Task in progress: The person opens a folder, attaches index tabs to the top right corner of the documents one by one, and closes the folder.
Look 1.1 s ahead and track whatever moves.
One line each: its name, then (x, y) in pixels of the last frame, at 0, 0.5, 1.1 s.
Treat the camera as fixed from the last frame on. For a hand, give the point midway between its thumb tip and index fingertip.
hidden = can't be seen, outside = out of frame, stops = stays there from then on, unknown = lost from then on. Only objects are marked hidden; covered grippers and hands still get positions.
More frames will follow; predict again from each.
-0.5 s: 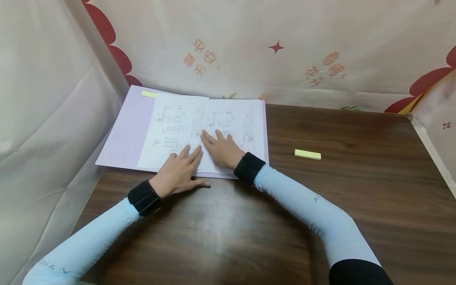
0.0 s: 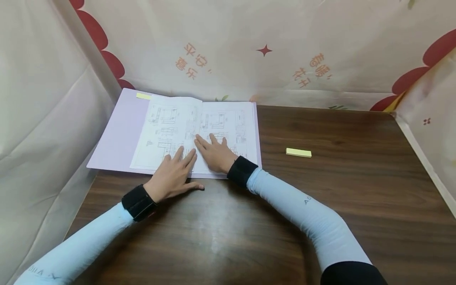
left hand: (207, 171) (205, 182) (206, 177)
right hand: (206, 147) (206, 147) (288, 139)

